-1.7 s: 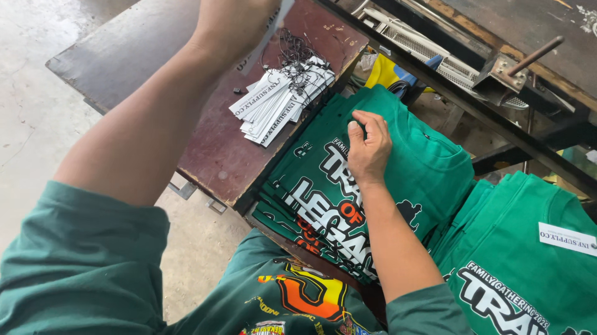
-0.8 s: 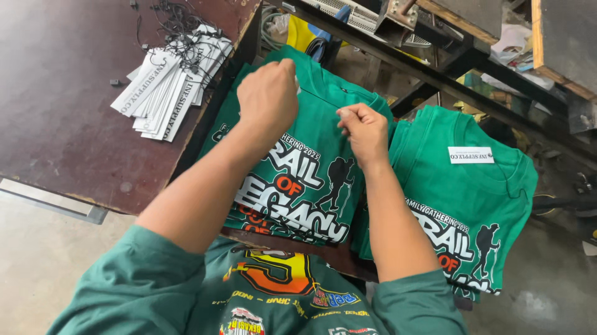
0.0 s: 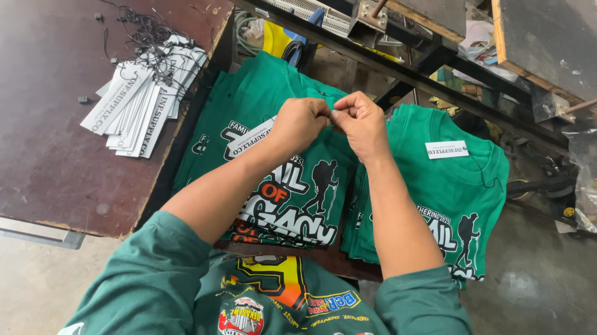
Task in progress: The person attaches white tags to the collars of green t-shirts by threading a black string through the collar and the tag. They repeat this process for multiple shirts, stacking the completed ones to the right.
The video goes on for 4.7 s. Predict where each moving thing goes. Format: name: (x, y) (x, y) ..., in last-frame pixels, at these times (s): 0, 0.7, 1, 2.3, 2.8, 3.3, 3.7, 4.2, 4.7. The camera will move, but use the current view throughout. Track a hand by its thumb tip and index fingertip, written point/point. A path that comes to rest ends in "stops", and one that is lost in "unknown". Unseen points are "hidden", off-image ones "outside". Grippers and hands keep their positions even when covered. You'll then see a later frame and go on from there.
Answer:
white hang tag with black string: (253, 137) (231, 148) stops
folded green printed t-shirt: (280, 154) (287, 158) (285, 166) (289, 151) (290, 151) (288, 152) (285, 151) (285, 154) (291, 153)
left hand: (326, 120)/(328, 117) (295, 110)/(289, 106) (298, 98)/(294, 103) (318, 96)/(315, 95) (313, 91)/(312, 94) (315, 91)/(313, 94) (315, 91)/(313, 94) (311, 91)/(312, 94) (314, 95)/(315, 95)
right hand: (331, 110)/(335, 105) (299, 139)/(309, 113) (298, 142)/(310, 113) (328, 95)/(333, 101) (322, 98)/(325, 99) (320, 101)/(327, 103) (320, 103)/(327, 102) (325, 112)/(327, 109) (328, 107)/(329, 106)

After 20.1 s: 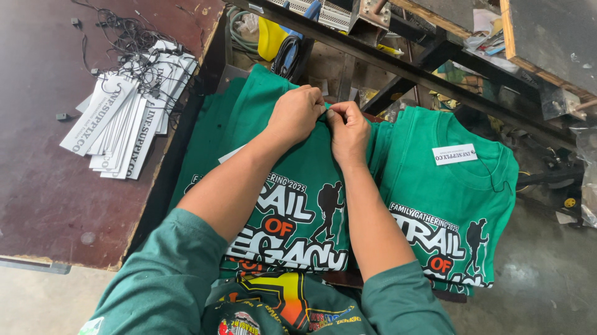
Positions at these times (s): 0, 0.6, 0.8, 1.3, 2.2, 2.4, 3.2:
white hang tag with black string: (230, 154) (230, 154) (230, 154) (312, 148) (325, 138) stops
left hand: (320, 108)/(316, 110) (322, 105)/(323, 92) (332, 91)/(333, 85) (339, 80)/(336, 78) (362, 229)/(361, 200) (355, 218)/(366, 195) (349, 229)/(341, 223)
right hand: (330, 113)/(331, 110) (351, 112)/(351, 116) (360, 118)/(361, 121) (416, 118)/(418, 120) (404, 180)/(405, 185) (369, 207)/(371, 209) (380, 186)/(375, 188)

